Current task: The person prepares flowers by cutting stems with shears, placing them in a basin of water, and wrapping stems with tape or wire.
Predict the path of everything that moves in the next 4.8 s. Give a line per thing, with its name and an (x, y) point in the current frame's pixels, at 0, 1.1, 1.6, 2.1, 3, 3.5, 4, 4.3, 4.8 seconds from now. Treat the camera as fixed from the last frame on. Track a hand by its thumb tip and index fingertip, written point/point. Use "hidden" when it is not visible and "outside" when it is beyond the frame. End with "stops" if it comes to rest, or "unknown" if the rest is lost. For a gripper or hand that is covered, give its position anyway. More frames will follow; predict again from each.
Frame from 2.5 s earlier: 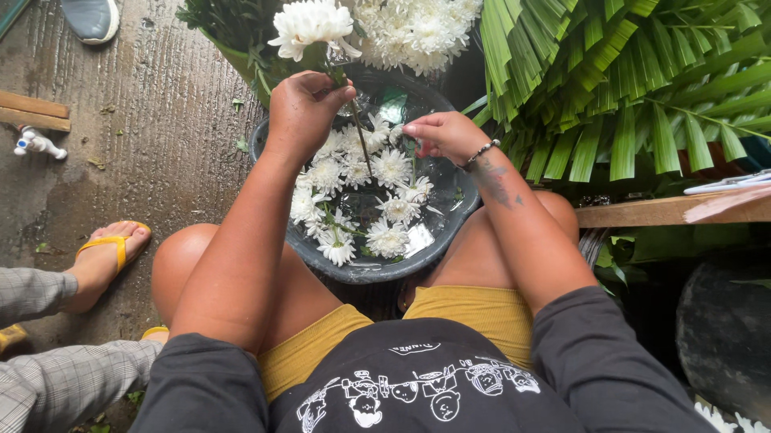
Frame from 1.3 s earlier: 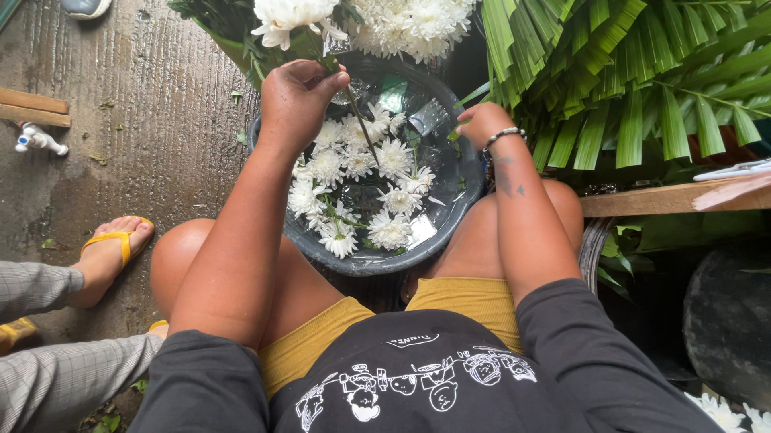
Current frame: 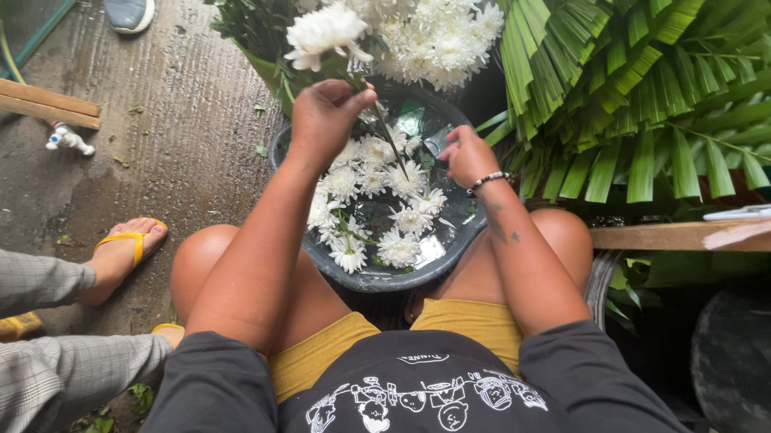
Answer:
white chrysanthemum on a wooden stick: (340, 63) (308, 55) (321, 62) (369, 83) (341, 88) (344, 86) (410, 85) (450, 105) (463, 144)
red rubber band: hidden (429, 154) (417, 150) (401, 123) (373, 134) hidden hidden hidden (439, 127)
left hand: (376, 93)/(358, 87) (354, 74)/(354, 78) (364, 82)/(363, 86) (401, 111)/(395, 114) (379, 95)/(374, 105) (381, 97)/(377, 108) (409, 137)/(407, 127) (403, 140)/(402, 137) (417, 144)/(434, 142)
right hand: (453, 145)/(446, 143) (432, 134)/(430, 144) (421, 135)/(419, 144) (409, 136)/(389, 150) (360, 196)/(350, 199) (381, 164)/(368, 170) (423, 117)/(410, 117) (431, 128)/(415, 120) (453, 124)/(468, 112)

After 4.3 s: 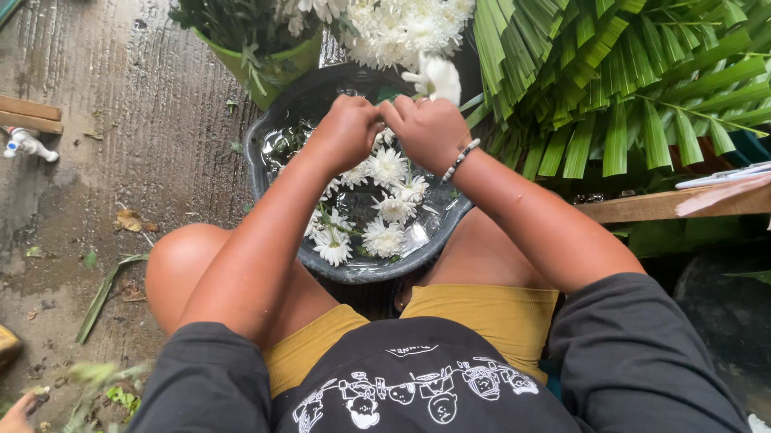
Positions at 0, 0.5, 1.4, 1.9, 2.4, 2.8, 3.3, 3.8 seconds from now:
white chrysanthemum on a wooden stick: (424, 89) (438, 128) (404, 93) (396, 125) (395, 140) (409, 69) (413, 64) hidden
red rubber band: hidden (414, 112) (377, 132) hidden hidden hidden hidden hidden
left hand: (379, 128)/(378, 125) (393, 130)/(410, 128) (368, 111)/(372, 105) (369, 130)/(383, 129) (397, 144)/(402, 146) (372, 106)/(371, 127) (396, 112)/(393, 97) (385, 104)/(373, 71)
right hand: (405, 114)/(389, 106) (427, 108)/(442, 95) (372, 167)/(390, 163) (410, 116)/(407, 122) (393, 110)/(392, 112) (375, 98)/(380, 106) (394, 91)/(399, 83) outside

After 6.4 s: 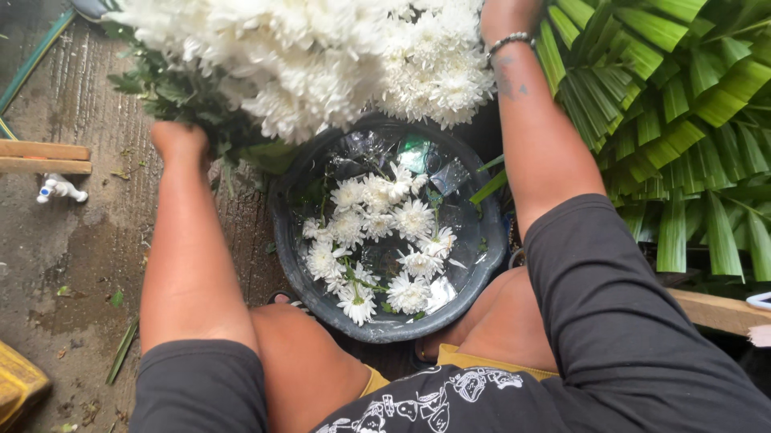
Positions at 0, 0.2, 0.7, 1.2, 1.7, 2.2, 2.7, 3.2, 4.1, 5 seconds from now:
green bucket of white chrysanthemums: (241, 90) (240, 94) (229, 106) (231, 113) (176, 126) (182, 119) (196, 120) (199, 119) (191, 130) (202, 141)
dark bucket of white chrysanthemums: (434, 63) (434, 63) (434, 63) (431, 66) (417, 63) (407, 47) (391, 75) stops
left hand: (180, 127)/(186, 107) (174, 133)/(175, 113) (162, 133)/(164, 110) (158, 144)/(160, 120) (116, 179)/(124, 162) (143, 172)/(133, 157) (163, 178)/(153, 151) (169, 198)/(160, 163) (149, 174)/(148, 199) (349, 203)/(345, 201)

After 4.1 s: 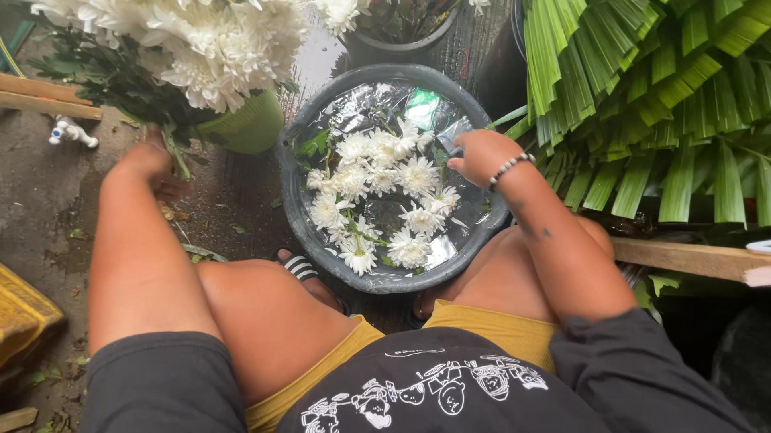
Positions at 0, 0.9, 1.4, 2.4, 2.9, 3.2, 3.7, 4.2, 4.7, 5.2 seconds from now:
short-stemmed white chrysanthemum: hidden hidden hidden (371, 106) (406, 73) (454, 46) (425, 86) (426, 78) (424, 79) (417, 78)
small clear plastic sleeve: hidden hidden hidden hidden hidden hidden (376, 123) (396, 126) (398, 122) (408, 128)
left hand: (151, 121)/(151, 148) (353, 165)/(349, 164) (372, 130)/(374, 114) (366, 102)/(362, 88) (348, 101)/(362, 103) (354, 135)/(362, 115) (374, 131)/(379, 112) (401, 136)/(383, 112) (394, 125)/(378, 100) (400, 124)/(400, 114)
right hand: (447, 159)/(454, 144) (444, 156)/(450, 145) (399, 162)/(398, 127) (407, 134)/(413, 124) (432, 118)/(428, 137) (447, 106)/(433, 99) (410, 118)/(416, 124) (405, 124)/(408, 115) (416, 112)/(416, 115) (411, 122)/(410, 117)

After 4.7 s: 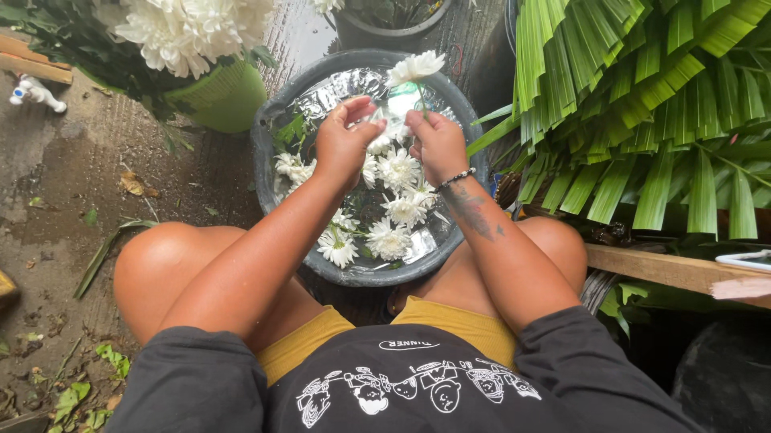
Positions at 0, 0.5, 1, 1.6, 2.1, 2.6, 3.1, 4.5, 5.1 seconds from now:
short-stemmed white chrysanthemum: (417, 78) (409, 76) (401, 85) (428, 70) (422, 85) (425, 92) (443, 88) (396, 124) (401, 120)
small clear plastic sleeve: (388, 120) (397, 128) (414, 141) hidden hidden hidden hidden hidden hidden
left hand: (383, 123)/(368, 96) (389, 122)/(391, 112) (397, 125)/(387, 124) (356, 194)/(353, 194) (350, 209)/(346, 208) (358, 202)/(352, 202) (355, 157)/(363, 167) (377, 147)/(385, 130) (392, 135)/(384, 106)
right hand: (407, 112)/(406, 115) (400, 121)/(400, 116) (403, 125)/(401, 122) (417, 119)/(405, 110) (403, 125)/(400, 118) (404, 115)/(399, 116) (413, 106)/(410, 98) (388, 132)/(406, 134) (392, 129)/(401, 126)

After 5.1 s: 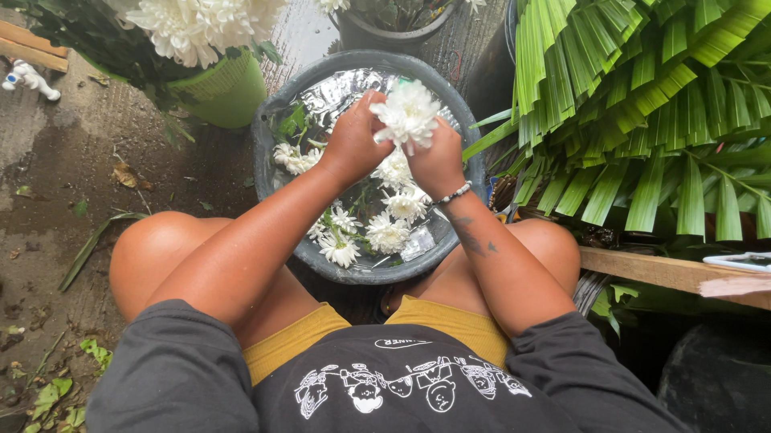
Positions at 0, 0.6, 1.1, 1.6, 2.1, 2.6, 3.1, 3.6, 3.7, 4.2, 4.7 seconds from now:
short-stemmed white chrysanthemum: (407, 118) (413, 104) (421, 103) (420, 105) (405, 81) (406, 67) (416, 74) (416, 72) (415, 70) (413, 71) (424, 93)
left hand: (397, 132)/(390, 103) (392, 136)/(388, 115) (393, 135)/(394, 126) (392, 140)/(392, 135) (388, 126)/(389, 124) (385, 114)/(387, 106) (388, 116)/(395, 109) (394, 118)/(397, 112) (393, 120)/(397, 113) (401, 124)/(403, 120) (407, 127)/(411, 121)
right hand: (398, 126)/(407, 124) (400, 137)/(401, 127) (397, 130)/(395, 122) (393, 133)/(395, 122) (461, 128)/(459, 122) (490, 173)/(497, 175) (497, 174)/(503, 178) (510, 162)/(515, 170) (512, 159)/(516, 167) (519, 167)/(521, 175) (432, 138)/(435, 135)

